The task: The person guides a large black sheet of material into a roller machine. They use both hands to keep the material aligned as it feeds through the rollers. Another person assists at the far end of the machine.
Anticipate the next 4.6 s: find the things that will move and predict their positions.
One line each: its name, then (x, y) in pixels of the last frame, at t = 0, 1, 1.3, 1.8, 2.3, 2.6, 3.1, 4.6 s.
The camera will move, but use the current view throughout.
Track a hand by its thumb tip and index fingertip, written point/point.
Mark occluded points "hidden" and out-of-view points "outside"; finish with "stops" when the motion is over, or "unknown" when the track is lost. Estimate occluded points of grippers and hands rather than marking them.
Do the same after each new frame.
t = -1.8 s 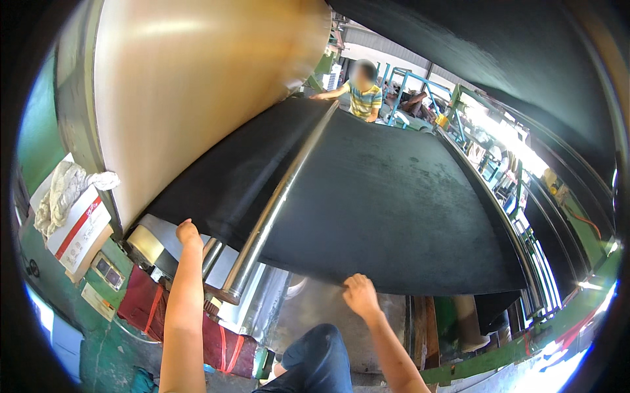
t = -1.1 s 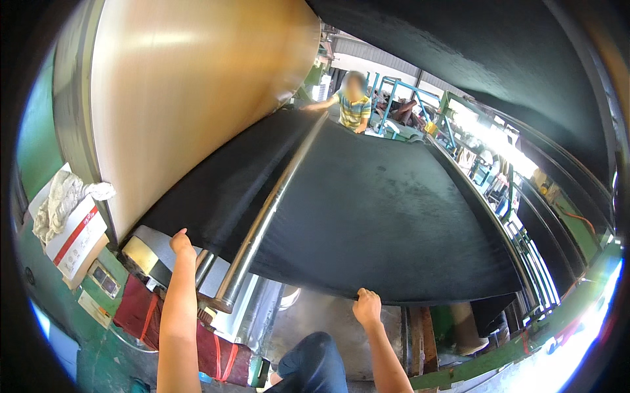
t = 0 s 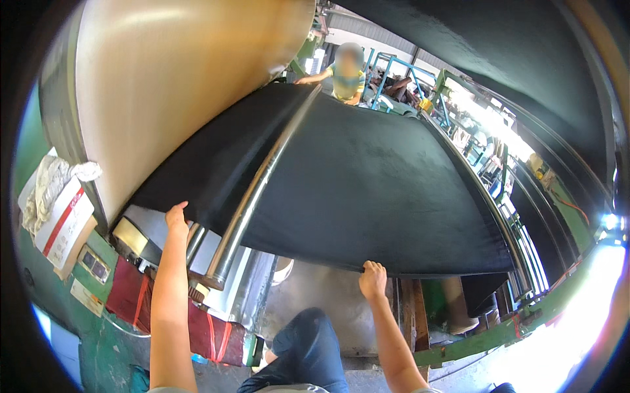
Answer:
right hand: (367, 271)/(366, 266) (381, 259)/(382, 253) (368, 273)/(367, 268) (335, 274)/(334, 268) (339, 267)/(338, 262) (379, 265)/(377, 260) (340, 273)/(339, 270) (326, 271)/(326, 269)

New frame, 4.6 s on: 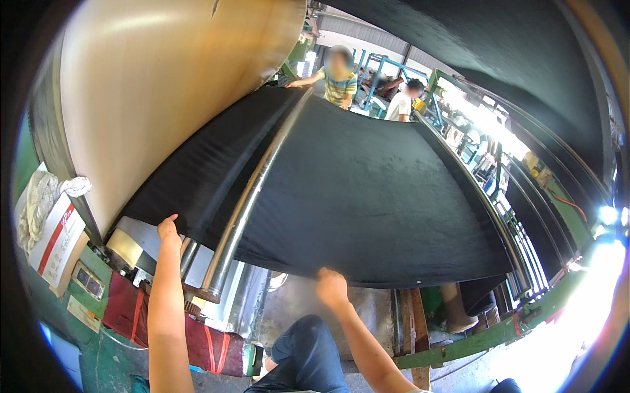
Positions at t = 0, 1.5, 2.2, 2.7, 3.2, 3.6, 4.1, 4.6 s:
right hand: (323, 279)/(322, 277) (336, 283)/(339, 278) (371, 278)/(370, 274) (341, 280)/(341, 277) (337, 274)/(336, 266) (358, 277)/(357, 273) (321, 280)/(321, 278) (362, 270)/(360, 265)

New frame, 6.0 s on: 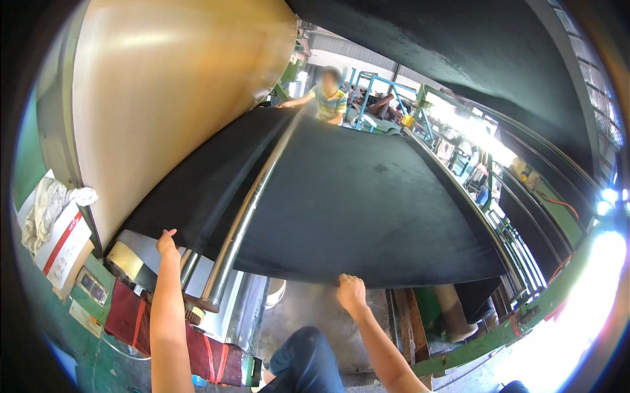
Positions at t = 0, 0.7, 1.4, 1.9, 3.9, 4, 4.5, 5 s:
right hand: (343, 285)/(343, 284) (314, 286)/(312, 282) (344, 290)/(344, 287) (317, 290)/(318, 287) (316, 289)/(316, 284) (328, 282)/(327, 274) (347, 292)/(347, 292) (318, 290)/(318, 289)

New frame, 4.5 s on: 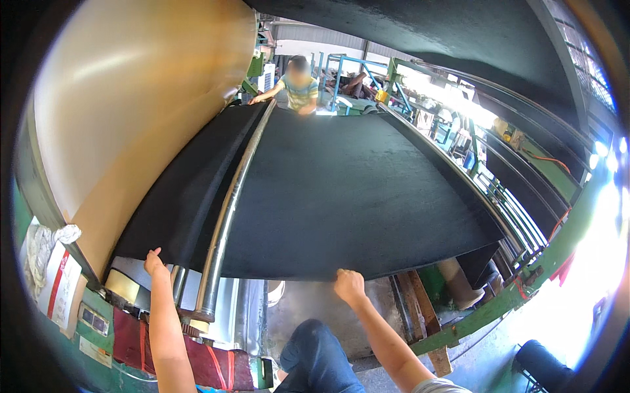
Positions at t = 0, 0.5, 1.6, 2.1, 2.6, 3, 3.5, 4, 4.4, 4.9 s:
right hand: (341, 279)/(341, 278) (311, 281)/(311, 280) (352, 269)/(350, 267) (317, 283)/(318, 283) (301, 282)/(299, 275) (359, 268)/(358, 266) (317, 286)/(316, 284) (293, 282)/(294, 278) (368, 258)/(367, 253) (340, 276)/(340, 274)

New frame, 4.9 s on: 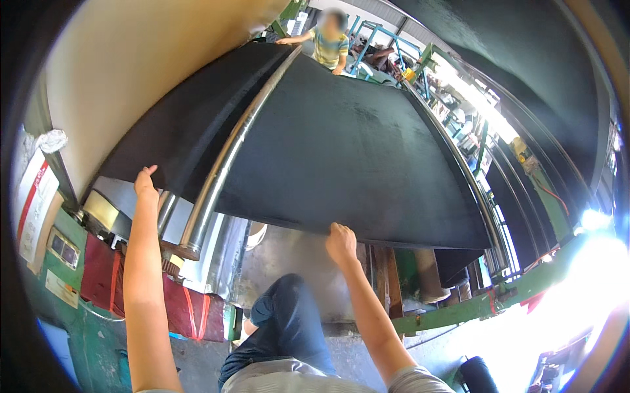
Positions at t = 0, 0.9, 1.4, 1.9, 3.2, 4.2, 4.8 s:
large black fabric sheet: (310, 149) (318, 140) (313, 141) (316, 143) (336, 153) (331, 138) (322, 145)
left hand: (145, 168)/(153, 165) (147, 167)/(156, 167) (143, 169)/(145, 167) (127, 167)/(136, 166) (135, 161)/(145, 158) (140, 164)/(149, 164) (142, 165)/(149, 164)
right hand: (334, 235)/(334, 233) (302, 230)/(301, 224) (352, 235)/(351, 234) (303, 237)/(303, 237) (311, 232)/(312, 232) (342, 219)/(342, 217) (302, 234)/(304, 233)

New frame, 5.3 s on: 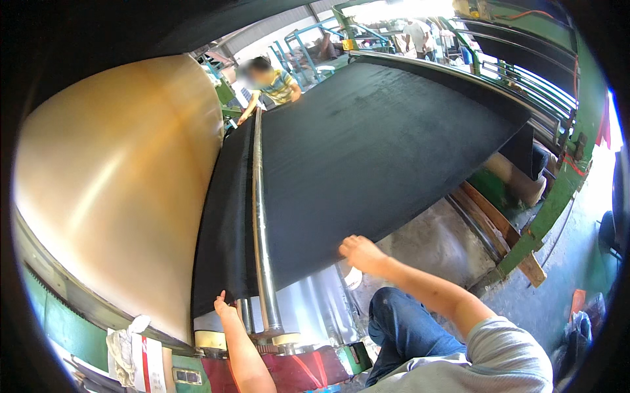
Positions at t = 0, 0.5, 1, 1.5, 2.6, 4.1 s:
large black fabric sheet: (325, 173) (323, 173) (325, 176) (322, 177) (319, 179) (307, 183)
right hand: (351, 256)/(349, 251) (378, 240)/(380, 238) (351, 267)/(352, 264) (340, 265)/(339, 260) (348, 260)/(350, 259) (367, 252)/(366, 250)

